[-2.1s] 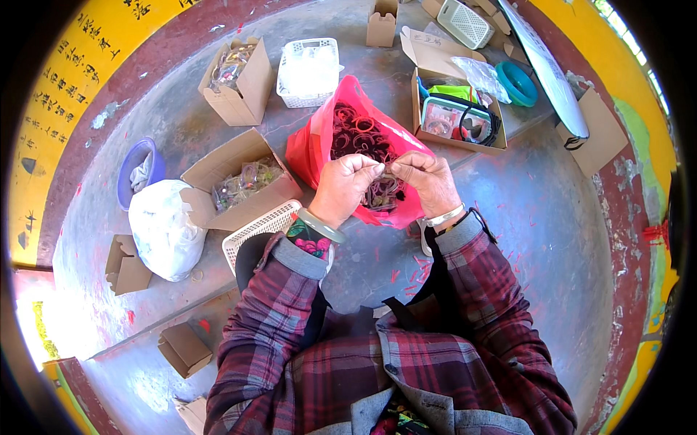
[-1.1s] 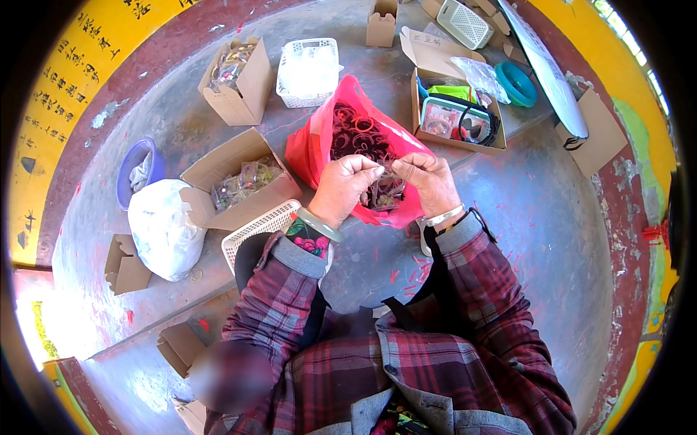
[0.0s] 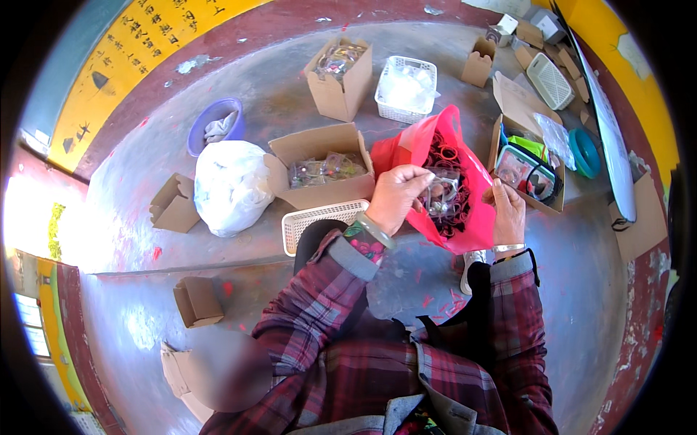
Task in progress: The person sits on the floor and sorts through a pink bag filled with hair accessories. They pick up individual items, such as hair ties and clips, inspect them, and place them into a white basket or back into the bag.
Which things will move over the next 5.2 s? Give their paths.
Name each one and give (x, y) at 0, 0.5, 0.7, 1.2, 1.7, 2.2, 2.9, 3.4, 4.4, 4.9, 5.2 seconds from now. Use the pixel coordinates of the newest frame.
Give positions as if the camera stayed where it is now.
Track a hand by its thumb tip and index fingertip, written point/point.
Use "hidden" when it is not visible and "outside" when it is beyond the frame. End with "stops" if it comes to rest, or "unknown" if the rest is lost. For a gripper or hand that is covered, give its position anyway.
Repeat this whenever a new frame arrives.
clear packet of hair ties: (441, 191) (297, 146) (309, 158) hidden hidden hidden hidden hidden hidden hidden hidden
small clear plastic pouch: hidden hidden hidden hidden (350, 228) (350, 228) (351, 222) (352, 224) (352, 220) (354, 218) (384, 175)
left hand: (428, 175)/(433, 178) (288, 139)/(292, 136) (303, 148)/(306, 145) (265, 142)/(268, 137) (320, 257)/(317, 259) (351, 236)/(343, 223) (345, 231)/(341, 221) (349, 230)/(343, 219) (337, 222)/(334, 224) (338, 217)/(334, 217) (374, 177)/(375, 180)
right hand: (497, 182)/(485, 194) (481, 186)/(473, 200) (478, 186)/(470, 201) (476, 186)/(468, 201) unknown

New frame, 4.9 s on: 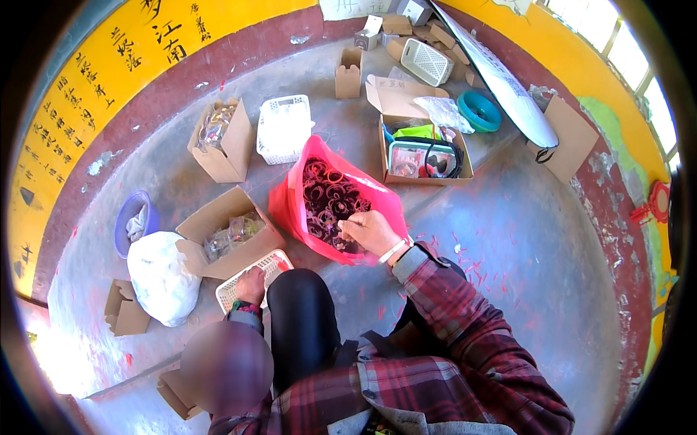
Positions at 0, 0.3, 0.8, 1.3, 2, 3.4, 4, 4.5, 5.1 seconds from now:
small clear plastic pouch: (272, 270) (258, 231) (343, 203) (339, 207) (324, 212) (328, 206) (334, 200) (328, 202) (339, 204)
left hand: (261, 273)/(259, 274) (261, 232)/(265, 233) (342, 215)/(344, 220) (340, 215)/(340, 214) (327, 206)/(334, 207) (334, 211)/(336, 213) (337, 210)/(336, 209) (338, 213)/(344, 212) (340, 212)/(346, 214)
right hand: (341, 223)/(346, 236) (335, 226)/(330, 230) (356, 215)/(351, 216) (351, 220)/(347, 220) (343, 226)/(343, 228) (345, 226)/(345, 226) (350, 218)/(351, 221) stops

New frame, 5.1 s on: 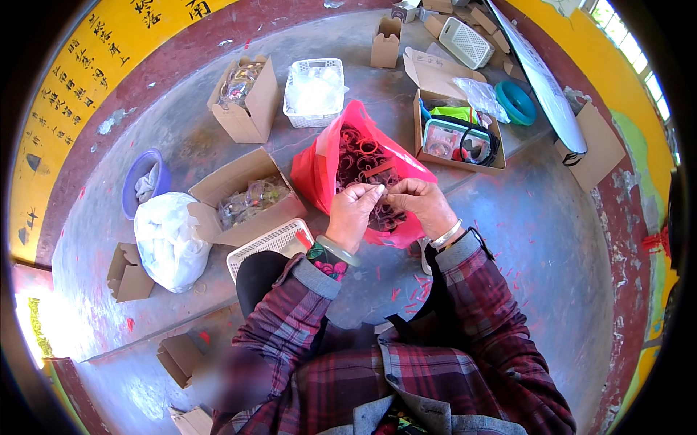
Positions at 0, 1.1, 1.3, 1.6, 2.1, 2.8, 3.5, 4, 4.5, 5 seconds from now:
small clear plastic pouch: (383, 182) (375, 183) (375, 183) (376, 184) (405, 244) (409, 246) (380, 195) (386, 197) (383, 195) (392, 202)
left hand: (377, 188)/(382, 190) (381, 194)/(385, 194) (380, 194)/(381, 195) (381, 193)/(381, 194) (400, 217)/(419, 203) (395, 237)/(408, 224) (387, 201)/(387, 204) (391, 204)/(390, 207) (386, 203)/(385, 203) (383, 202)/(380, 196)
right hand: (391, 196)/(390, 196) (385, 206)/(386, 209) (382, 208)/(382, 210) (382, 207)/(380, 208) (403, 235)/(397, 237) (398, 233)/(387, 238) (400, 188)/(397, 182) (408, 198)/(392, 191) (407, 198)/(393, 193) (401, 187)/(394, 199)

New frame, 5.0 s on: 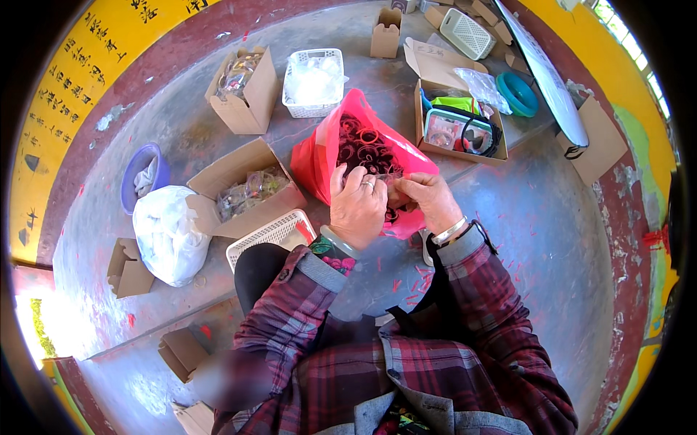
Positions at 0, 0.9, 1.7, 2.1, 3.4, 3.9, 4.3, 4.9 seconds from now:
small clear plastic pouch: (393, 191) (382, 206) (390, 199) (390, 194) (390, 210) (395, 216) (393, 209) (395, 204)
left hand: (383, 191)/(380, 186) (384, 190)/(390, 196) (392, 194)/(394, 197) (385, 187)/(390, 193) (396, 211)/(400, 209) (401, 218)/(404, 209) (398, 219)/(400, 205) (395, 200)/(400, 187)
right hand: (402, 176)/(395, 189) (421, 180)/(417, 163) (406, 191)/(402, 182) (401, 194)/(403, 190) (401, 205)/(403, 204) (401, 214)/(402, 214) (398, 212)/(398, 211) (405, 202)/(400, 196)

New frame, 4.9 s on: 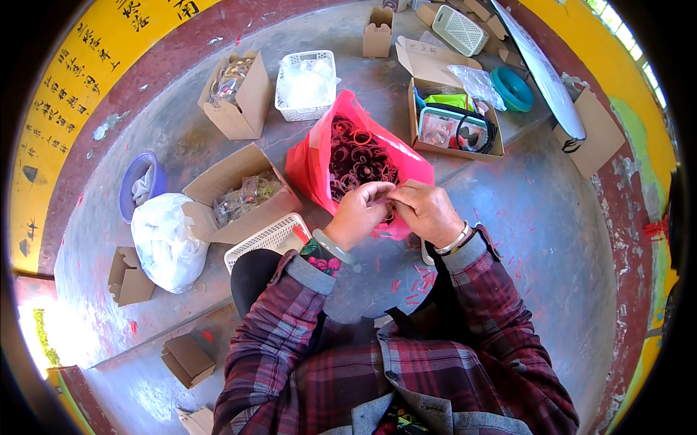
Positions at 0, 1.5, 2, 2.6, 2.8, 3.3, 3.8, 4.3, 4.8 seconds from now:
left hand: (389, 201)/(394, 188) (360, 241)/(365, 240) (349, 241)/(347, 242) (343, 234)/(345, 234) (342, 232)/(346, 231) (343, 229)/(345, 228) (339, 213)/(344, 211) (337, 213)/(341, 212) (338, 219)/(342, 218)
right hand: (398, 203)/(393, 198) (380, 208)/(380, 209) (358, 229)/(356, 228) (379, 163)/(374, 160) (384, 149)/(371, 142) (429, 129)/(437, 122) (400, 116)/(402, 121) (435, 128)/(442, 134) (378, 151)/(374, 144)

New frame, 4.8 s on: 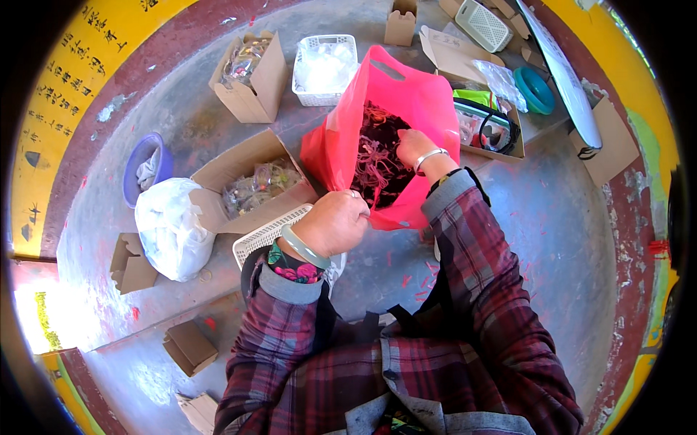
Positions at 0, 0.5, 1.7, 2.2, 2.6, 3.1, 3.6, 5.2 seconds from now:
pink hair tie with ornament: hidden hidden hidden hidden hidden hidden (382, 149) (413, 151)
left hand: (361, 218)/(364, 216) (360, 215)/(363, 214) (357, 215)/(362, 214) (361, 218)/(364, 216) (360, 217)/(363, 216) (359, 219)/(363, 218) (360, 218)/(364, 217) (378, 168)/(386, 165)
right hand: (401, 145)/(396, 136) (375, 143)/(382, 124) (403, 157)/(392, 153) (361, 170)/(352, 159) (388, 173)/(387, 171) (375, 169)/(375, 164) (382, 151)/(376, 139) (420, 154)/(418, 138)

